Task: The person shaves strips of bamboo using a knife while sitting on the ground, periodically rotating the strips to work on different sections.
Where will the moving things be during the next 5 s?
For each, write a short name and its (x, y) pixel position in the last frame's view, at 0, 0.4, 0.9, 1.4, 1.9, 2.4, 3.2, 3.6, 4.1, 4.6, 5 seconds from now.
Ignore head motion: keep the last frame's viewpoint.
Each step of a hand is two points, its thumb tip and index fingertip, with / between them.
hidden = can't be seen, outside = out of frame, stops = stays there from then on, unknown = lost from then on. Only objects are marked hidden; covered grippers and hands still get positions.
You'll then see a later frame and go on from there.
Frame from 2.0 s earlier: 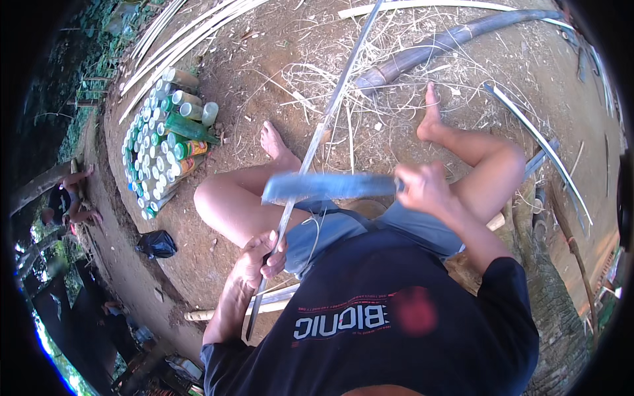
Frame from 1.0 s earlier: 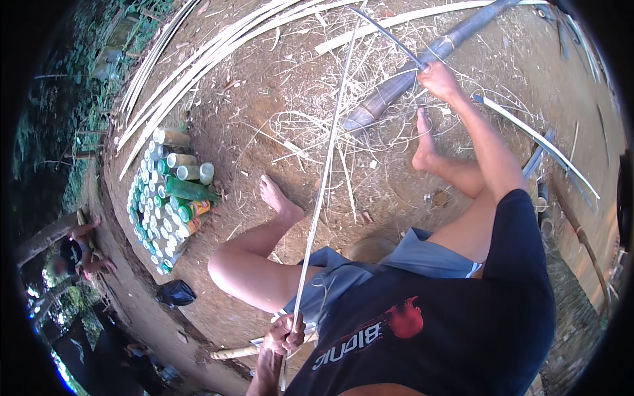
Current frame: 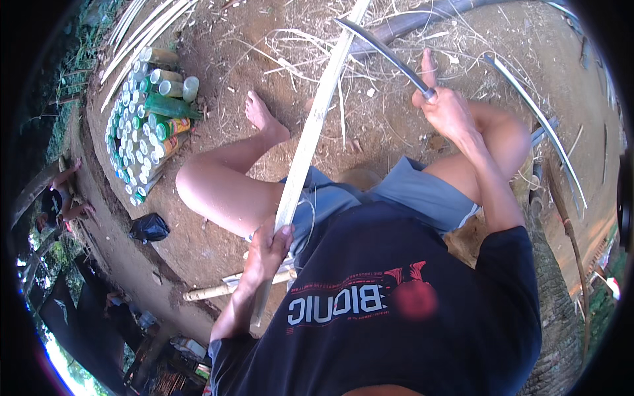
machete knife with reddish handle: (398, 64) (342, 143) (369, 73) (384, 40) (351, 61) outside (370, 73) (368, 67) (396, 17) (410, 8) (396, 44)
long split bamboo strip: (329, 81) (319, 77) (324, 77) (326, 75) (325, 52) (337, 49) (328, 62) (326, 59) (322, 58) (327, 59) (312, 78)
left hand: (287, 226)/(289, 230) (277, 216)/(279, 222) (283, 222)/(285, 227) (274, 244)/(274, 239) (265, 250)/(267, 254) (268, 258)/(267, 267) (257, 251)/(260, 268) (257, 263)/(261, 278) (250, 265)/(255, 278) (249, 260)/(255, 275) (254, 239)/(259, 251)
right hand: (425, 103)/(429, 104) (396, 148)/(397, 140) (418, 101)/(419, 98) (420, 89)/(425, 97) (409, 64)/(403, 60) (421, 36)/(426, 39) (414, 90)/(418, 95) (412, 76)/(414, 81) (418, 49)/(419, 51) (432, 34)/(434, 37) (399, 71)/(406, 76)

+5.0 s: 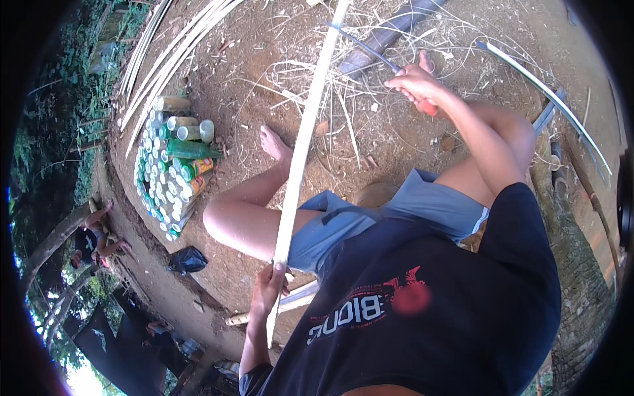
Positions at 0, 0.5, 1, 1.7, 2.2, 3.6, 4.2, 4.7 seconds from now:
machete knife with reddish handle: (380, 57) (345, 117) (356, 121) (371, 18) outside (376, 53) (386, 45) (373, 72)
long split bamboo strip: (311, 109) (304, 111) (309, 106) (316, 83) (320, 73) (319, 80) (316, 84) (311, 114)
left hand: (281, 264)/(287, 274) (269, 266)/(280, 280) (271, 262)/(280, 273) (272, 262)/(280, 272) (274, 266)/(282, 276) (267, 273)/(272, 293) (273, 265)/(275, 280) (282, 265)/(282, 271)
right hand: (390, 84)/(398, 87) (388, 146)/(397, 142) (413, 102)/(414, 102) (412, 41)/(414, 40) (422, 14)/(424, 14) (412, 65)/(416, 61) (414, 72)/(419, 75) (412, 90)/(414, 87)

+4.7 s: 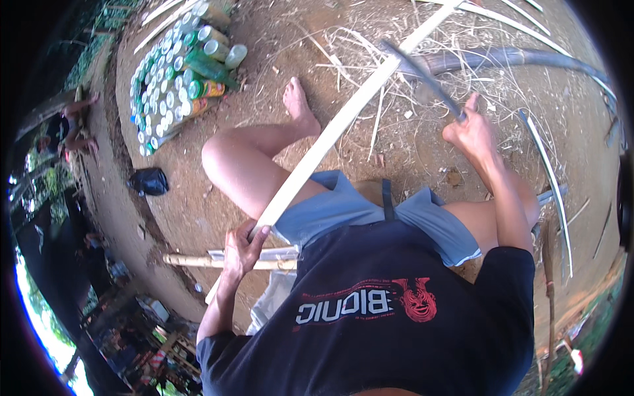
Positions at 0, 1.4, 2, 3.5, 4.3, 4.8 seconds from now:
machete knife with reddish handle: (434, 86) (405, 126) (327, 131) (441, 12) (363, 55) (414, 16)
long split bamboo strip: (367, 91) (353, 10) (323, 43) (325, 33) stops
left hand: (268, 226)/(262, 232) (187, 204)/(172, 197) (217, 197)/(215, 205) (214, 196)/(211, 208) (219, 198)/(216, 210) (214, 208)/(211, 221)
right hand: (459, 121)/(461, 119) (406, 148)/(408, 149) (368, 156)/(376, 146) (453, 43)/(452, 52) (400, 94)/(400, 92) (435, 62)/(434, 61)

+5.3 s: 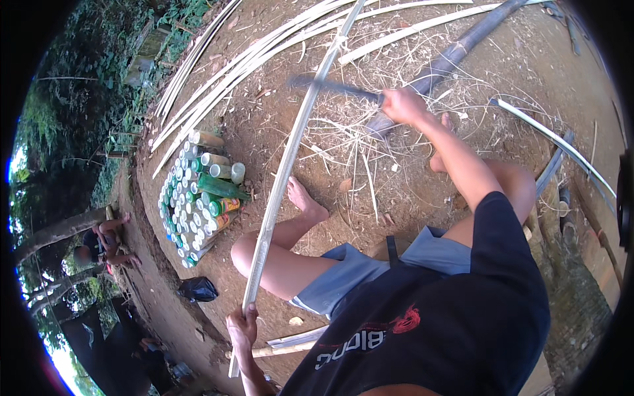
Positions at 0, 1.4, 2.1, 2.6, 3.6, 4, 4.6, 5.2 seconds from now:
machete knife with reddish handle: (349, 90) (350, 90) (340, 111) (338, 170) (350, 129) (380, 71) (337, 168) (331, 194)
long split bamboo strip: (297, 131) (293, 137) (295, 126) (303, 144) (304, 141) (305, 136) (303, 158) (299, 161)
left hand: (252, 304)/(253, 315) (247, 289)/(247, 292) (249, 286)/(244, 290) (249, 281)/(243, 287) stops
right hand: (385, 96)/(388, 97) (383, 114)/(387, 114) (378, 134)/(380, 132) (380, 193)/(384, 188) (397, 129)/(398, 131) (408, 82)/(415, 87) (388, 180)/(390, 180) (387, 181)/(387, 179)

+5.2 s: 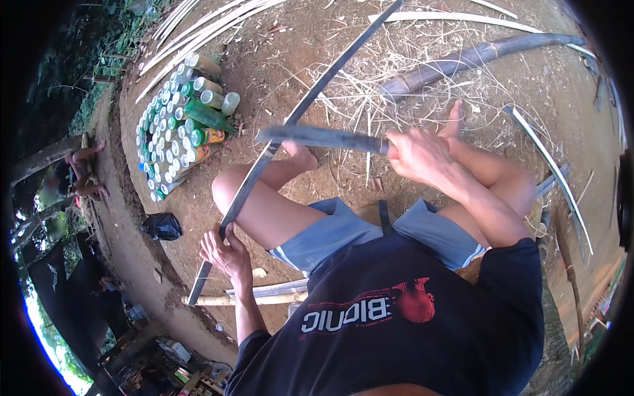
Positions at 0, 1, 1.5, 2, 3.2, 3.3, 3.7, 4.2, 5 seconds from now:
machete knife with reddish handle: (339, 140) (376, 87) (370, 116) (365, 115) (414, 72) (414, 93) (416, 144) (413, 150) (413, 150)
long split bamboo strip: (309, 97) (322, 87) (313, 104) (313, 98) (292, 83) (285, 86) (268, 92) (258, 95) (294, 90)
left hand: (229, 223)/(219, 225) (224, 227)/(215, 228) (230, 230)/(225, 217) (228, 229)/(224, 218) (207, 229)/(196, 216) (204, 222)/(190, 209) (206, 212)/(185, 203) (196, 217)/(184, 217) (209, 233)/(203, 229)
right hand: (402, 142)/(401, 139) (421, 117)/(423, 118) (404, 150)/(405, 148) (419, 129)/(419, 128) (420, 112)/(429, 118) (408, 129)/(415, 136) (406, 167)/(409, 168) (383, 130)/(387, 124) (335, 46)/(327, 51)

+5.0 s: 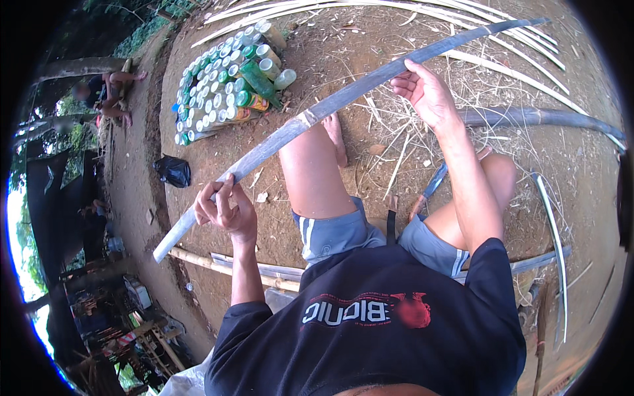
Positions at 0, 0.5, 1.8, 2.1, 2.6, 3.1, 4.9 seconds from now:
long split bamboo strip: (367, 83) (395, 74) (400, 69) (328, 103) (302, 130) (299, 113) hidden
left hand: (234, 181)/(232, 174) (240, 181)/(227, 172) (214, 172)/(206, 174) (217, 191)/(208, 189) (238, 202)/(225, 202) (262, 192)/(250, 183) unknown
right hand: (411, 61)/(402, 63) (403, 71)/(394, 72) (413, 72)/(415, 47) (414, 76)/(405, 56) (408, 71)/(406, 53) (395, 80)/(402, 71) outside

